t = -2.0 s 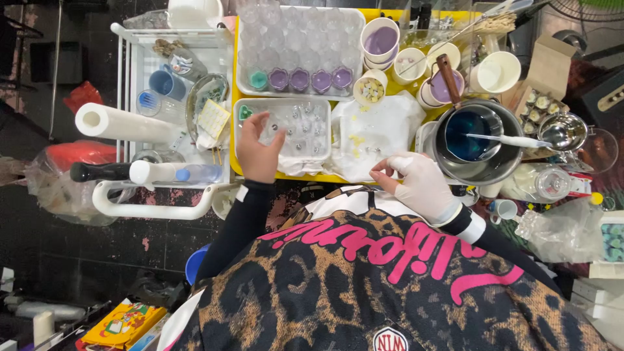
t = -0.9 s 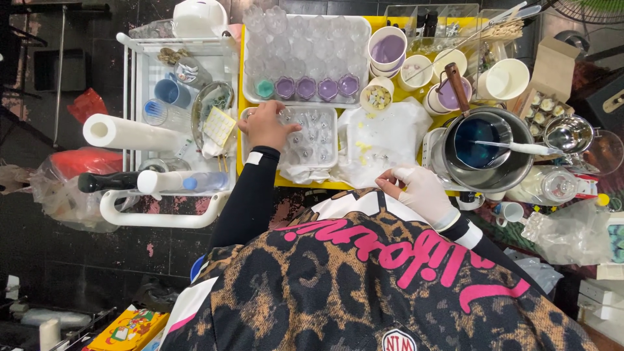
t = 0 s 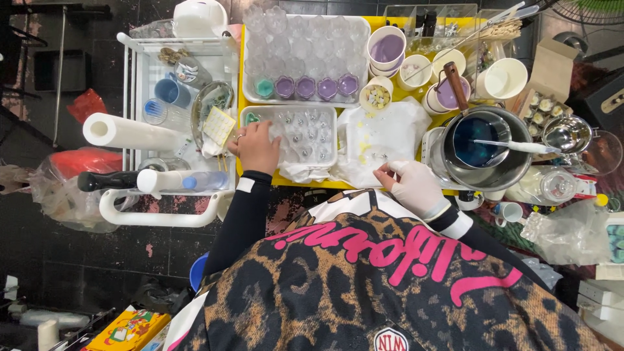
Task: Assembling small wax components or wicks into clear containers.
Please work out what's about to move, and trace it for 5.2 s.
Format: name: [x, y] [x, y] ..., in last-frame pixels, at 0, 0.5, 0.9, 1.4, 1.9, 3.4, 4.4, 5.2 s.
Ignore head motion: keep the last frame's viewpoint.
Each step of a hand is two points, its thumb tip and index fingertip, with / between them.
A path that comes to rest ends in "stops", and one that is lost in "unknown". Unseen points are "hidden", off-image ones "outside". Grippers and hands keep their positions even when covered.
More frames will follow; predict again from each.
small yellow adhesive dot: hidden hidden hidden hidden hidden [397, 101] [388, 110] hidden
left hand: [280, 141]/[271, 125] [285, 128]/[281, 118] [278, 122]/[275, 120] [295, 140]/[291, 146] [319, 163]/[316, 166] [351, 138]/[360, 130] [387, 115]/[383, 114] [373, 140]/[372, 140]
right hand: [377, 175]/[381, 174] [377, 177]/[381, 177] [380, 175]/[385, 176] [391, 122]/[394, 113] [393, 107]/[393, 97] [396, 101]/[402, 104] [400, 100]/[404, 104] [387, 133]/[391, 128]

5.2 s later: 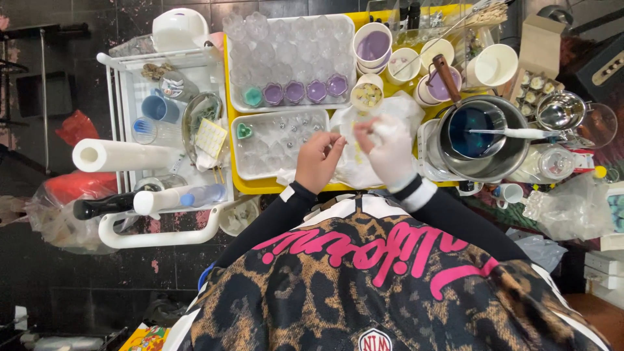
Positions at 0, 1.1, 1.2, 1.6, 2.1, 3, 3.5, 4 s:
short wick with metal base: hidden hidden hidden hidden [357, 155] [371, 162] stops
left hand: [343, 142]/[343, 142] [355, 160]/[354, 161] [353, 161]/[353, 161] [352, 162]/[351, 163] [357, 149]/[350, 150] [371, 169]/[368, 158] [368, 173]/[368, 164] [370, 171]/[367, 165]
right hand: [355, 134]/[359, 128] [360, 164]/[361, 159] [358, 166]/[360, 159] [364, 166]/[365, 161] [393, 168]/[396, 161] [378, 162]/[377, 169] [380, 174]/[375, 169] [379, 168]/[380, 163]

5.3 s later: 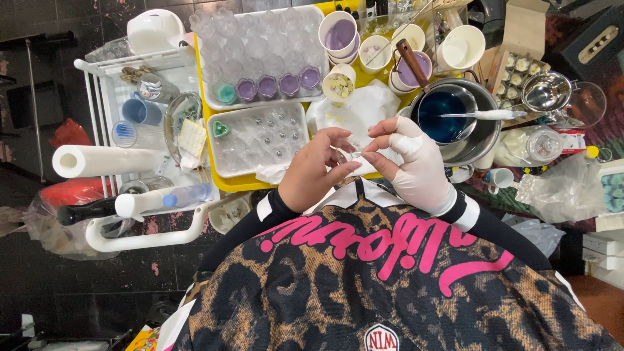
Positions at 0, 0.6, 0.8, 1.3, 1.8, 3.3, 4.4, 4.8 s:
short wick with metal base: [356, 154] [345, 153] [345, 153] [343, 152] [342, 151] [342, 156] stops
left hand: [356, 166]/[347, 135] [358, 173]/[345, 135] [359, 173]/[346, 136] [359, 173]/[344, 137] [358, 174]/[344, 138] [360, 182]/[348, 142] [358, 181]/[346, 143] [356, 178]/[343, 143]
right hand: [366, 158]/[372, 149] [356, 155]/[360, 151] [354, 155]/[359, 151] [353, 154]/[359, 149] [358, 153]/[355, 144] [357, 159]/[355, 154] [355, 161]/[356, 155] [358, 158]/[350, 150]

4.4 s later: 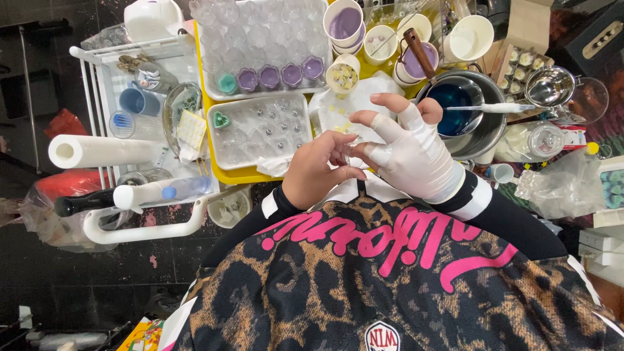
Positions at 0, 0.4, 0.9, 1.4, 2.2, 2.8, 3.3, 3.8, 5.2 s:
small clear plastic candle cup: [343, 155] [342, 153] [306, 136] [304, 145] [317, 149] [342, 158] hidden hidden [338, 154]
short wick with metal base: [347, 152] [346, 151] [308, 139] [304, 147] hidden hidden [370, 156] [371, 158] [338, 154]
left hand: [364, 177]/[352, 137] [362, 174]/[349, 137] [310, 147]/[306, 121] [307, 154]/[304, 132] [316, 147]/[324, 135] [356, 152]/[361, 147] [371, 164]/[371, 153] [370, 165]/[369, 157] [315, 129]/[349, 149]
right hand: [362, 156]/[363, 150] [365, 153]/[357, 144] [358, 135]/[363, 131] [352, 117]/[353, 114] [366, 134]/[361, 119] [363, 150]/[366, 143] [377, 163]/[376, 155] [378, 161]/[381, 150] [346, 164]/[348, 158]

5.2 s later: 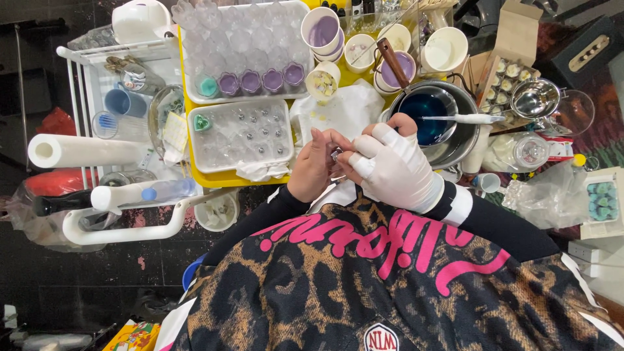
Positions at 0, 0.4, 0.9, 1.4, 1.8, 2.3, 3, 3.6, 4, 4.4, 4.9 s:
small clear plastic candle cup: [335, 154] [337, 153] [338, 151] hidden hidden hidden [248, 139] [292, 148] [292, 148] [240, 129] [246, 124]
short wick with metal base: [336, 152] [338, 150] hidden hidden hidden hidden [248, 140] hidden hidden hidden [247, 125]
left hand: [313, 129]/[345, 149] [317, 130]/[348, 149] [319, 129]/[345, 147] [318, 130]/[343, 144] [313, 135]/[335, 145] [302, 137]/[326, 147] [269, 149]/[259, 136] [315, 161]/[312, 136] [314, 161]/[313, 134] [263, 135]/[251, 114] [256, 137]/[250, 116]
right hand: [344, 162]/[346, 156] [344, 159]/[352, 157] [342, 160]/[345, 155] [340, 158]/[343, 154] [334, 161]/[336, 158] [322, 160]/[326, 156] [349, 166]/[350, 155] [316, 163]/[301, 148] [318, 165]/[306, 146] [339, 153]/[336, 124] [345, 161]/[343, 138]

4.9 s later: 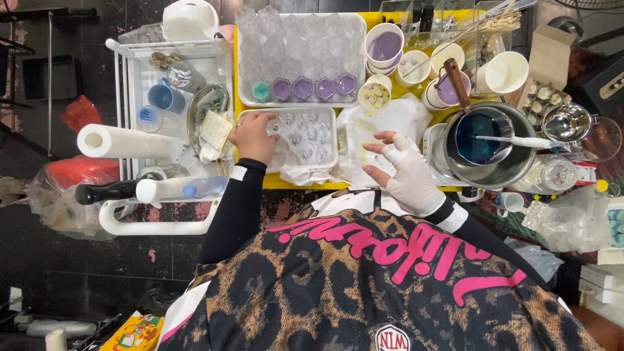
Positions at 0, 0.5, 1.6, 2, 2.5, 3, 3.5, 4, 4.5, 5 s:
small clear plastic candle cup: [273, 127] [275, 126] [294, 119] stops
short wick with metal base: [274, 128] [275, 127] [294, 119] stops
small yellow adhesive dot: hidden hidden hidden hidden hidden hidden [388, 100] [376, 154] [372, 161] [364, 151]
left hand: [279, 139]/[275, 119] [276, 138]/[278, 116] [267, 125]/[254, 99] [288, 148]/[270, 113] [311, 158]/[299, 125] [318, 162]/[310, 130] [322, 162]/[318, 138] [356, 153]/[357, 156] [370, 163]/[370, 167] [358, 152]/[362, 156]
right hand: [367, 171]/[366, 149] [368, 174]/[368, 153] [376, 150]/[380, 139] [383, 117]/[390, 97] [387, 116]/[396, 105] [388, 116]/[393, 108] [386, 109]/[392, 102] [376, 155]/[381, 152] [372, 168]/[377, 166] [369, 160]/[371, 154]

